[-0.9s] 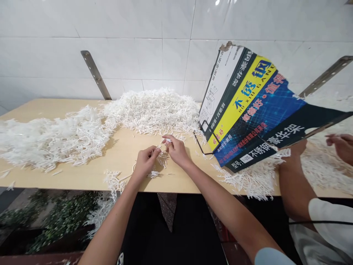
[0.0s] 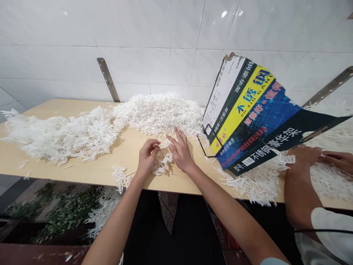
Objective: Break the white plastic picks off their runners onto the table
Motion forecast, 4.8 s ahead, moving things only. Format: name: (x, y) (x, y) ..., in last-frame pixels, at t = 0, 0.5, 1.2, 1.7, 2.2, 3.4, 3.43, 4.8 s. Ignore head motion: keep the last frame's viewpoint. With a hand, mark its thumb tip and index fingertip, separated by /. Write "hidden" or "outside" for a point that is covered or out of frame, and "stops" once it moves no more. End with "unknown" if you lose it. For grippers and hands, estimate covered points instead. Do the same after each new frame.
white plastic runner with picks: (163, 153) (163, 152) (165, 150) (165, 148) (161, 149) (168, 152) (168, 152) (150, 151)
left hand: (159, 147)/(160, 143) (158, 148)/(160, 146) (160, 153)/(164, 147) (165, 147)/(165, 149) (165, 147)/(165, 151) (167, 152)/(160, 161) (167, 152)/(160, 161) (150, 150)/(147, 145)
right hand: (169, 145)/(165, 135) (171, 150)/(166, 140) (169, 144)/(170, 138) (174, 144)/(174, 137) (165, 148)/(163, 146) (176, 140)/(177, 145) (178, 138)/(179, 144) (177, 140)/(174, 138)

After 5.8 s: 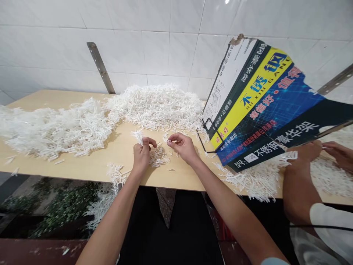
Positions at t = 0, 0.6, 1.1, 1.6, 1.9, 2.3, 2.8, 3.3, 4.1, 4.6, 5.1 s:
white plastic runner with picks: (147, 146) (158, 147) (154, 145) (159, 145) (159, 144) (158, 146) (155, 143) (157, 145) (152, 145) (148, 146) (154, 148)
left hand: (145, 136)/(158, 144) (165, 145)/(165, 146) (161, 141)/(161, 144) (164, 142)/(162, 143) (164, 142)/(163, 144) (163, 144)/(162, 149) (160, 140)/(159, 147) (165, 145)/(165, 145) unknown
right hand: (167, 142)/(169, 140) (166, 146)/(166, 145) (171, 142)/(167, 142) (168, 143)/(166, 143) (167, 142)/(165, 143) (165, 146)/(164, 142) (170, 142)/(166, 140) (167, 142)/(167, 144) (159, 140)/(160, 138) (154, 146)/(147, 142) (168, 148)/(160, 144)

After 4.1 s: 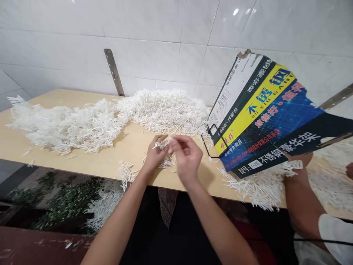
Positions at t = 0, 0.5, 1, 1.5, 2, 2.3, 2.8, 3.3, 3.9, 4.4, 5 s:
white plastic runner with picks: (158, 146) (155, 146) (161, 149) (166, 146) (168, 146) (165, 147) (164, 151) (163, 146) (164, 147) (162, 149) (155, 147)
right hand: (168, 141)/(169, 139) (163, 146)/(155, 143) (174, 150)/(166, 145) (175, 147)/(175, 148) (174, 148)/(172, 142) (174, 148)/(168, 146) (184, 141)/(178, 138) (171, 146)/(169, 143) (169, 148)/(175, 153) (175, 147)/(176, 153) (180, 139)/(178, 146)

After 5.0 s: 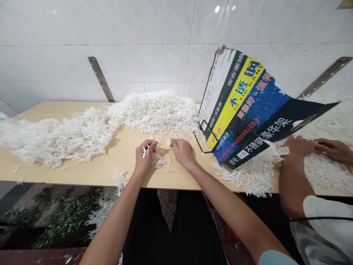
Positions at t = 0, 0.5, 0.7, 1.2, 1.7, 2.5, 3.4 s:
white plastic runner with picks: (148, 149) (152, 149) (153, 149) (154, 149) (153, 149) (154, 150) (156, 150)
left hand: (156, 142)/(158, 147) (161, 144)/(163, 146) (161, 144)/(163, 146) (162, 145)/(162, 146) (160, 144)/(160, 149) (165, 147)/(162, 153) (163, 147)/(159, 155)
right hand: (172, 139)/(171, 147) (160, 148)/(160, 144) (161, 148)/(161, 144) (162, 148)/(161, 146) (164, 149)/(165, 156) (165, 145)/(168, 152) (165, 147)/(162, 146)

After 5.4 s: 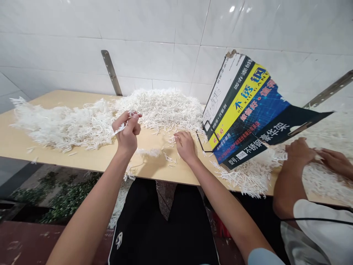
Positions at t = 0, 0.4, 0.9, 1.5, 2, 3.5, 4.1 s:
white plastic runner with picks: (128, 126) (91, 123) (127, 149) (101, 198) hidden hidden hidden
white plastic runner with picks: (129, 173) (129, 173) (152, 219) (172, 205) (170, 216) (175, 196) (177, 166)
right hand: (176, 136)/(172, 137) (138, 176)/(141, 147) (142, 198)/(140, 199) (171, 185)/(173, 195) (171, 190)/(166, 200) (180, 186)/(179, 186) (182, 173)/(182, 169)

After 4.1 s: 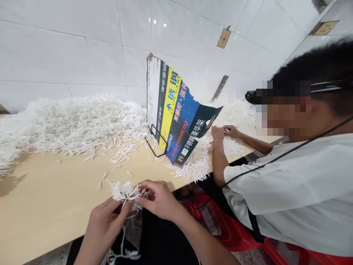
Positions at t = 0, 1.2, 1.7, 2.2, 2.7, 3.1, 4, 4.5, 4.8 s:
white plastic runner with picks: (126, 194) (124, 193) (126, 191) (129, 196) (132, 197) (132, 188) (130, 188) (129, 190) (125, 193)
left hand: (132, 201)/(129, 209) (126, 191)/(126, 206) (125, 193)/(122, 210) (127, 197)/(127, 209) (128, 198)/(127, 209) (129, 190)/(122, 207) (133, 189)/(125, 209) (132, 192)/(126, 208) (128, 193)/(120, 210)
right hand: (136, 200)/(135, 193) (135, 183)/(134, 183) (138, 179)/(136, 182) (147, 168)/(144, 165) (149, 169)/(145, 176) (148, 168)/(140, 169) (138, 177)/(134, 181) (135, 185)/(138, 184) (152, 163)/(154, 166)

